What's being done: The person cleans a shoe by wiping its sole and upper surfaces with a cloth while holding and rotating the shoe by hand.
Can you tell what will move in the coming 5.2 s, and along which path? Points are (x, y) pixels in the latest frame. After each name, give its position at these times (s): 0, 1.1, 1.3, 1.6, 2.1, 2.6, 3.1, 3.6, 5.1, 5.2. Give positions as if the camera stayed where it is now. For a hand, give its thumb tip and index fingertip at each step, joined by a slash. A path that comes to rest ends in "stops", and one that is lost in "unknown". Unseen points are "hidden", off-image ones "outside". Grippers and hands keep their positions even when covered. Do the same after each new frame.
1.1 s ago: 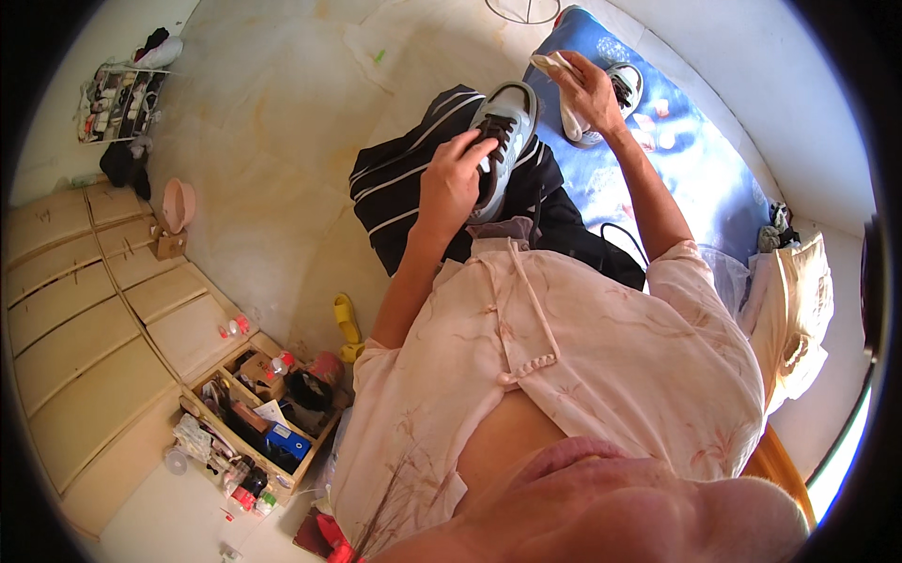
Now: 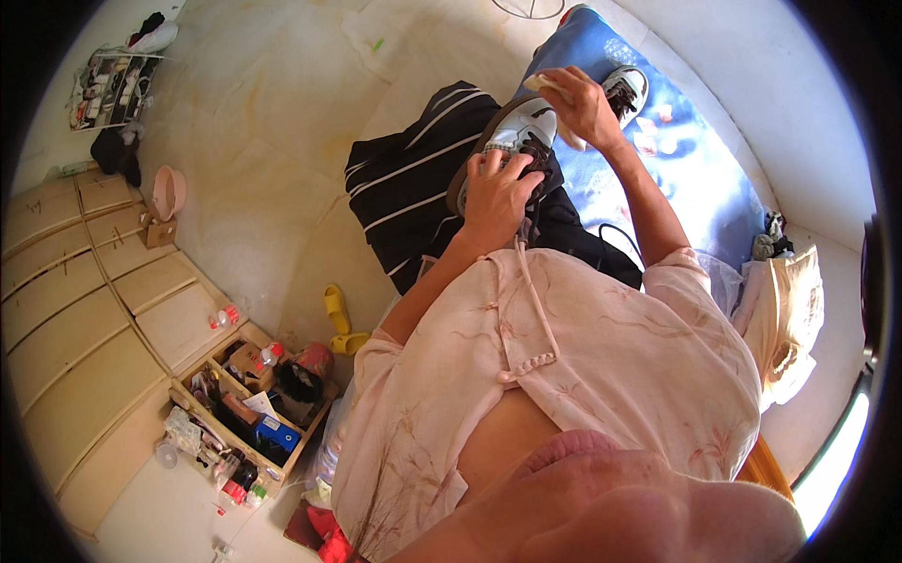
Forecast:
gray sneaker with dark laces: (507, 149) (500, 156) (504, 157) (501, 157) (496, 152) (492, 149) (492, 144) (488, 147) (502, 138) (505, 140)
small white cleaning cloth: (554, 104) (521, 140) (545, 99) (536, 114) (530, 134) (534, 121) (535, 110) (530, 128) (545, 93) (540, 103)
left hand: (527, 181)/(540, 172) (522, 178)/(535, 168) (528, 182)/(539, 174) (529, 183)/(538, 174) (508, 174)/(526, 165) (468, 155)/(490, 138) (468, 154)/(489, 137) (469, 156)/(487, 140) (505, 158)/(465, 103) (507, 155)/(469, 105)
right hand: (542, 93)/(536, 78) (514, 126)/(500, 111) (525, 92)/(516, 77) (515, 104)/(505, 93) (513, 118)/(503, 107) (517, 109)/(510, 94) (516, 97)/(510, 84) (516, 113)/(509, 98) (532, 84)/(528, 64) (523, 91)/(521, 73)

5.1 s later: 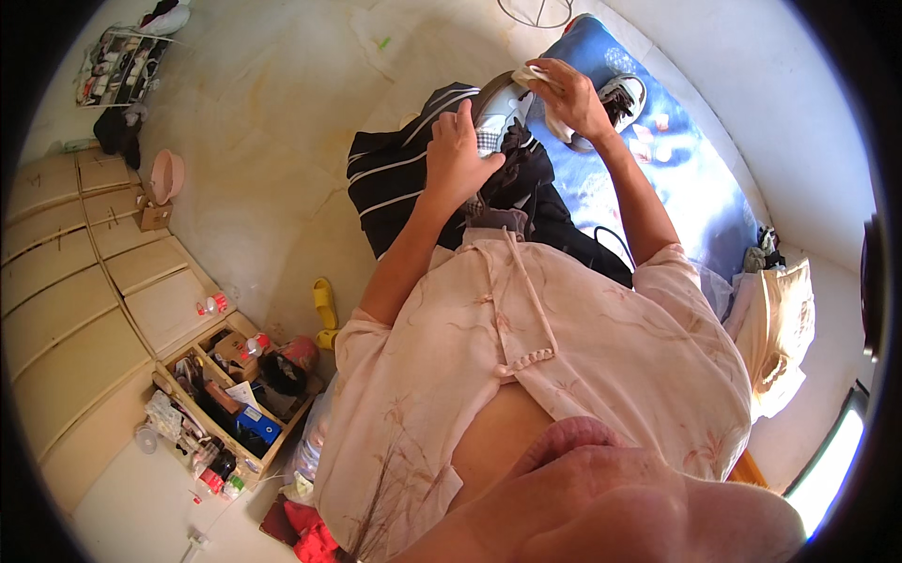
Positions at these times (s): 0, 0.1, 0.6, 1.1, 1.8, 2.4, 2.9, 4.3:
small white cleaning cloth: (543, 93) (538, 103) (539, 96) (532, 104) (513, 124) (513, 108) (528, 85) (522, 104)
left hand: (501, 154)/(465, 99) (503, 152)/(468, 101) (496, 132)/(466, 118) (494, 132)/(466, 117) (495, 135)/(465, 119) (492, 135)/(464, 123) (493, 137)/(462, 119) (486, 133)/(455, 117)
right hand: (530, 83)/(528, 64) (522, 90)/(520, 74) (527, 82)/(528, 68) (519, 97)/(518, 78) (496, 107)/(490, 93) (501, 89)/(496, 76) (511, 78)/(505, 62) (508, 87)/(509, 70)

